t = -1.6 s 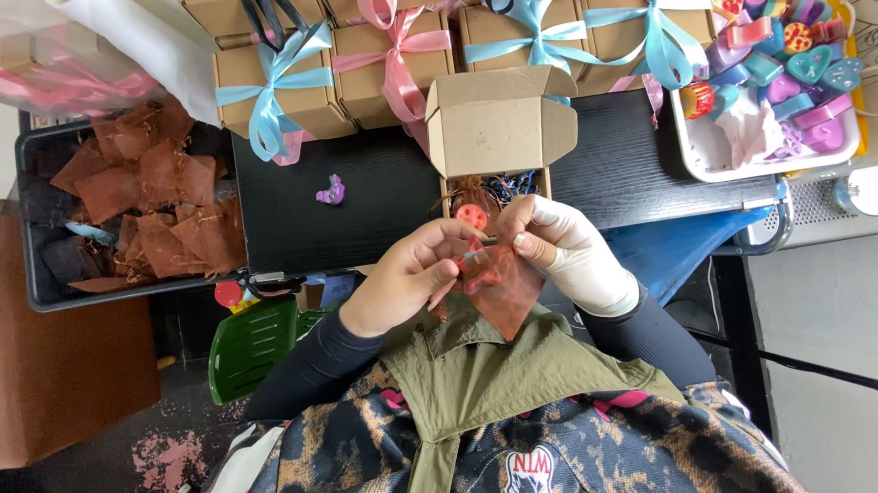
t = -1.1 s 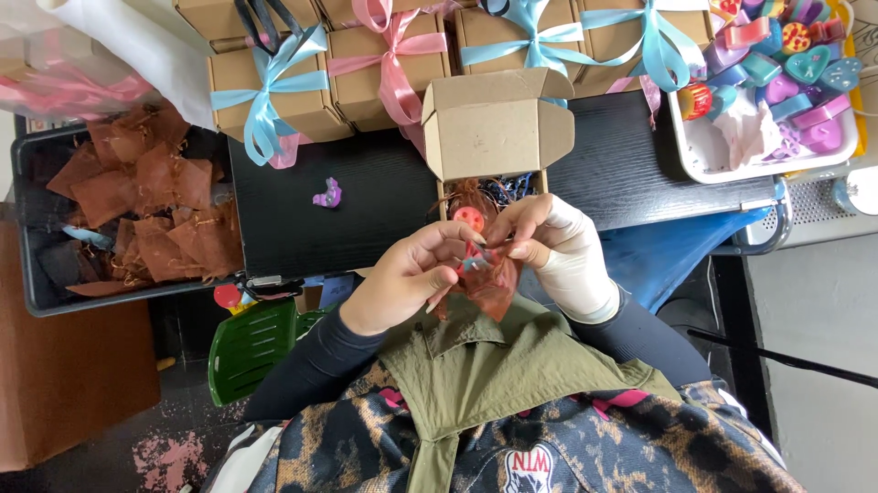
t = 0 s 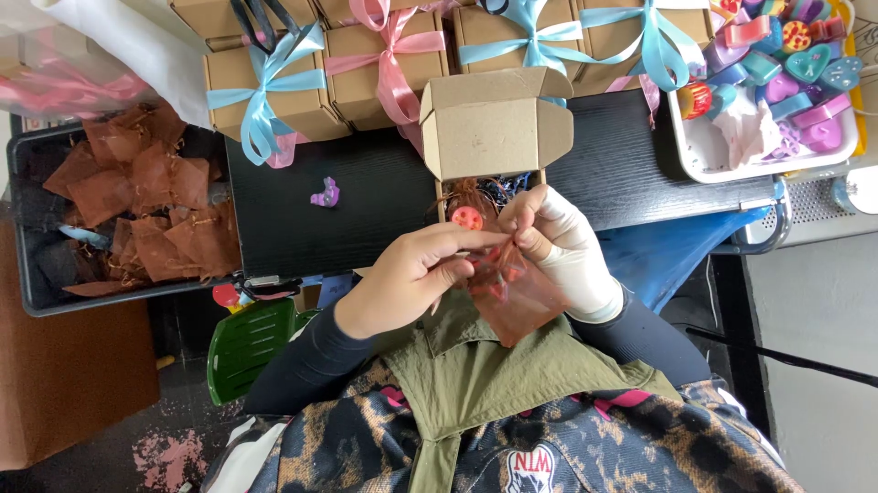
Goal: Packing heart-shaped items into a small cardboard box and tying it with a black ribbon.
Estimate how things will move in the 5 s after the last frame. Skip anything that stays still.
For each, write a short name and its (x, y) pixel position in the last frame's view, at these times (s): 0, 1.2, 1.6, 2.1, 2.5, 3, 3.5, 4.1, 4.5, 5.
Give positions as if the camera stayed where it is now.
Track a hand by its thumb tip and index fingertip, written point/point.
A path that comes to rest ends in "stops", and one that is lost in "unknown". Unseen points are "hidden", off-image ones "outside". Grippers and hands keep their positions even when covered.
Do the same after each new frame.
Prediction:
brown mesh pouch with red star: (510, 288) (503, 275) (509, 276) (480, 274) (508, 263) (512, 252) (541, 213) (518, 210) (522, 209) (518, 216)
left hand: (476, 269)/(499, 238) (492, 284)/(489, 268) (490, 281)/(499, 238) (450, 239)/(476, 243) (447, 225)/(481, 241) (511, 283)/(518, 234) (495, 266)/(472, 204) (477, 254)/(466, 248) (479, 253)/(468, 248) (478, 254)/(463, 233)
right hand: (518, 234)/(523, 229) (505, 296)/(531, 275) (534, 273)/(547, 260) (533, 248)/(560, 232) (605, 291)/(622, 284) (614, 213)/(622, 199) (543, 221)/(554, 171) (518, 225)/(508, 185) (517, 217)/(522, 194) (524, 207)/(533, 175)

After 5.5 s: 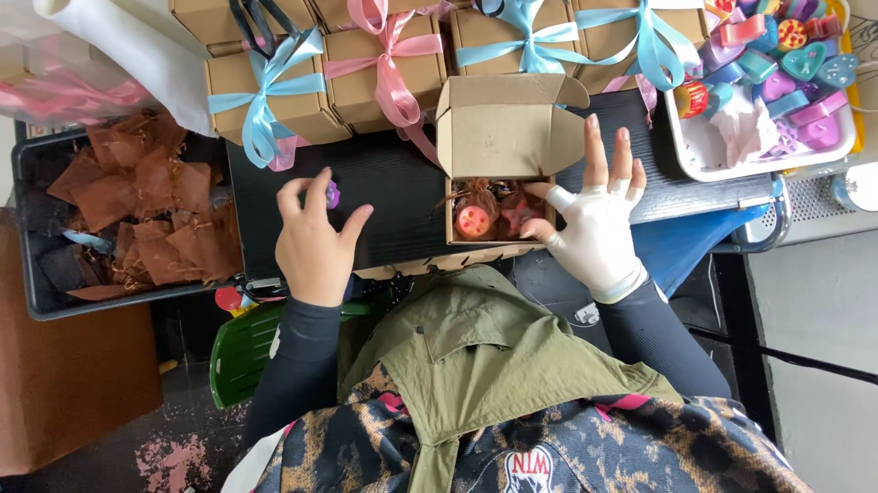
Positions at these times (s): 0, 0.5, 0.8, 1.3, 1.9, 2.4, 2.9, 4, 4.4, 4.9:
small purple shaped piece: (332, 194) (379, 211) (492, 264) (522, 272) (506, 267) (519, 308) (558, 283) (509, 264) (501, 259) (501, 272)
brown mesh drawstring pouch: hidden hidden hidden (447, 265) (470, 235) (469, 284) (482, 282) (486, 295) (488, 286) (508, 304)
left hand: (370, 210)/(323, 173) (394, 215)/(379, 186) (500, 289)/(504, 231) (424, 249)/(438, 187) (456, 242)/(436, 201) (474, 285)/(486, 249) (477, 280)/(463, 265) (488, 274)/(510, 258) (483, 271)/(502, 252) (483, 256)/(517, 251)
right hand: (513, 230)/(528, 189) (560, 211)/(572, 186) (516, 279)/(488, 213) (529, 284)/(527, 263) (508, 282)/(503, 267) (527, 317)/(519, 300) (572, 308)/(570, 278) (518, 289)/(504, 259) (504, 309)/(513, 254) (513, 293)/(527, 276)

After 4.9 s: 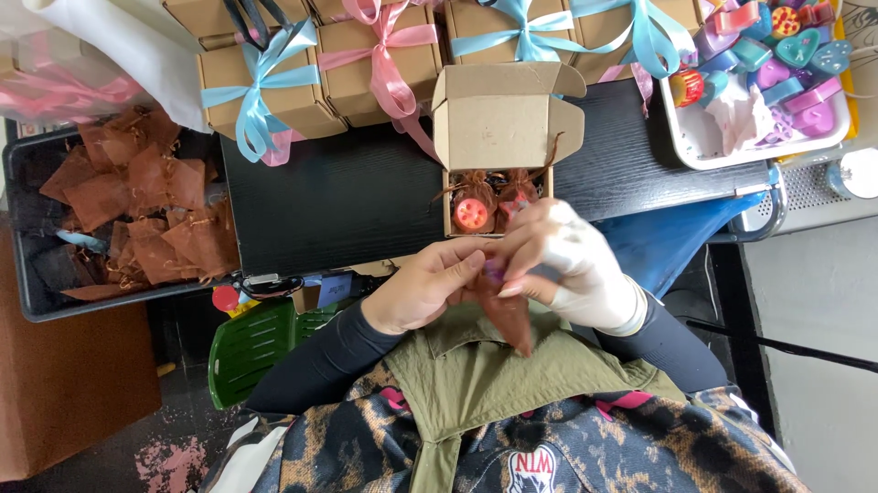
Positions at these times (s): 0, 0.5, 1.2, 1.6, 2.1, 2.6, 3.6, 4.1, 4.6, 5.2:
brown mesh drawstring pouch: (503, 301) (503, 294) (476, 271) (479, 271) (488, 291) (479, 298) (480, 295) (506, 289) (483, 286) (512, 287)
left hand: (478, 254)/(512, 248) (478, 251)/(513, 247) (469, 231)/(477, 238) (478, 238)/(485, 247) (483, 259)/(495, 245) (483, 257)/(486, 245) (475, 250)/(486, 245) (476, 249)/(478, 241) (474, 244)/(479, 240) (489, 272)/(490, 260)
right hand: (508, 291)/(522, 273) (512, 269)/(527, 255) (486, 275)/(516, 220) (498, 257)/(495, 267) (506, 303)/(517, 262) (514, 309)/(531, 294) (515, 291)/(526, 281) (511, 279)/(534, 265) (543, 267)/(531, 261) (525, 223)/(507, 222)

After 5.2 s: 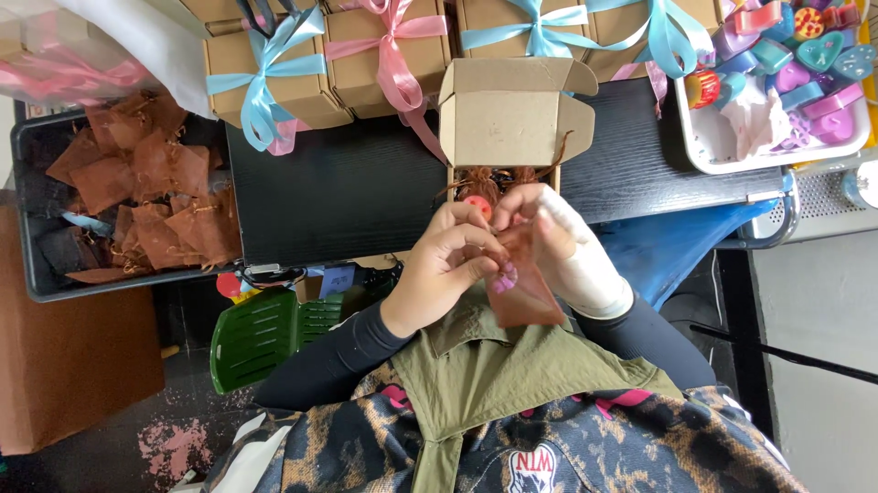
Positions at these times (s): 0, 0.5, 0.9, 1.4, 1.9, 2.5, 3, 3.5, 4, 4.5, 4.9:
small cardboard box: (503, 164) (503, 164) (503, 164) (503, 164) (503, 164) (503, 164) (503, 164) (503, 164) (514, 170) (509, 182) (504, 180)
small purple shaped piece: (503, 279) (504, 294) (502, 276) (499, 254) (465, 249) (472, 250) (481, 238) (512, 230) (508, 192) (495, 201) (498, 203)
brown mesh drawstring pouch: (520, 283) (516, 306) (520, 259) (519, 247) (495, 247) (493, 243) (488, 231) (511, 224) (510, 194) (497, 203) (496, 202)
left hand: (497, 268)/(498, 256) (508, 276)/(511, 270) (491, 250)/(504, 198) (509, 271)/(522, 226) (492, 259)/(476, 240) (492, 260)/(470, 227) (492, 252)/(486, 222) (509, 250)/(486, 205) (492, 255)/(485, 236) (478, 260)/(475, 252) (485, 259)/(464, 224)
right hand: (536, 219)/(517, 218) (522, 246)/(476, 243) (549, 225)/(501, 209) (557, 206)/(536, 184) (527, 263)/(540, 229) (528, 230)/(530, 230) (491, 267)/(506, 207) (516, 255)/(517, 212) (509, 214)/(522, 186) (502, 220)/(508, 196) (505, 220)/(507, 195)

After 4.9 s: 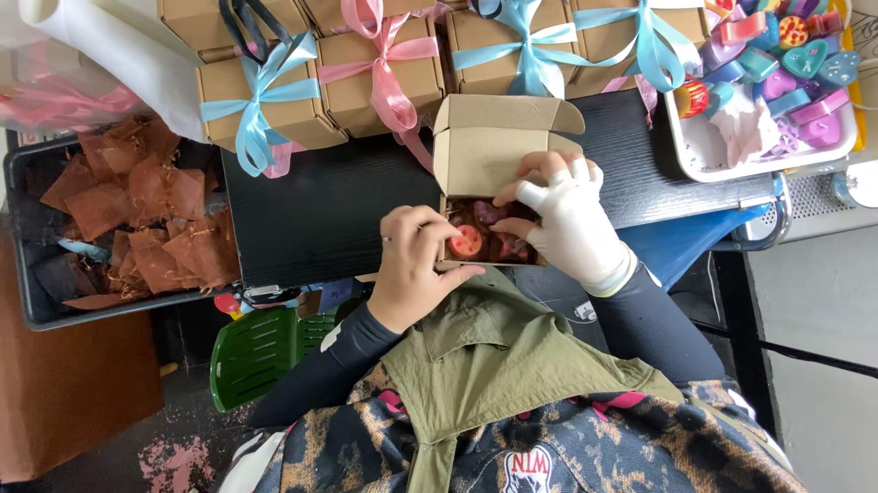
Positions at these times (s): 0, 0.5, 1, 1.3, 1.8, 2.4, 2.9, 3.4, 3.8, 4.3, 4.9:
small cardboard box: (494, 196) (494, 202) (496, 201) (496, 200) (499, 197) (505, 206) (497, 254) (495, 248) (490, 242) (484, 237) (474, 251)
brown mesh pouch with red star: (509, 244) (509, 244) (509, 244) (509, 244) (509, 244) (529, 244) hidden hidden hidden hidden hidden
left hand: (479, 270)/(457, 236) (434, 241)/(419, 217) (466, 231)/(461, 233) (476, 237)/(461, 236) (478, 261)/(455, 215) (490, 282)/(428, 188) (465, 281)/(438, 206) (484, 305)/(444, 198) (482, 290)/(450, 208) (465, 272)/(442, 214) (447, 269)/(436, 231)
right hand: (498, 232)/(500, 207) (554, 207)/(580, 185) (538, 200)/(565, 176) (526, 209)/(541, 197) (514, 244)/(534, 213) (624, 217)/(593, 140) (526, 334)/(528, 214) (530, 303)/(559, 185) (525, 277)/(536, 183) (526, 251)/(535, 200) (511, 276)/(512, 224)

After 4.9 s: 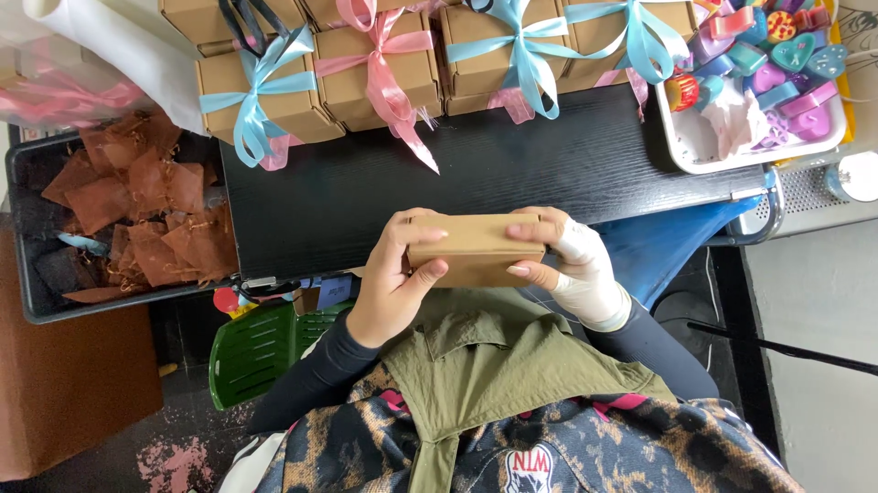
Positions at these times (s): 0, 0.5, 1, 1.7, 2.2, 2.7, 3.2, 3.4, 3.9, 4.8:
small cardboard box: (476, 248) (476, 204) (485, 173) stops
black ribbon: hidden hidden hidden hidden (267, 307) (455, 286) (515, 236) (523, 234) (503, 226) (474, 258)
left hand: (449, 266)/(438, 227) (455, 257)/(468, 228) (260, 300)/(244, 306) (249, 296)/(244, 302) (242, 304)/(229, 313) (448, 296)/(436, 285) (365, 254)/(366, 246) (370, 258)/(369, 248) (361, 262)/(357, 257) (417, 276)/(440, 266)
right hand: (512, 273)/(513, 222) (494, 262)/(475, 241) (494, 220)/(489, 205) (496, 208)/(492, 200) (503, 215)/(503, 202) (460, 321)/(422, 247) (645, 239)/(667, 204) (654, 222)/(654, 201) (641, 197)/(666, 166) (528, 257)/(526, 255)

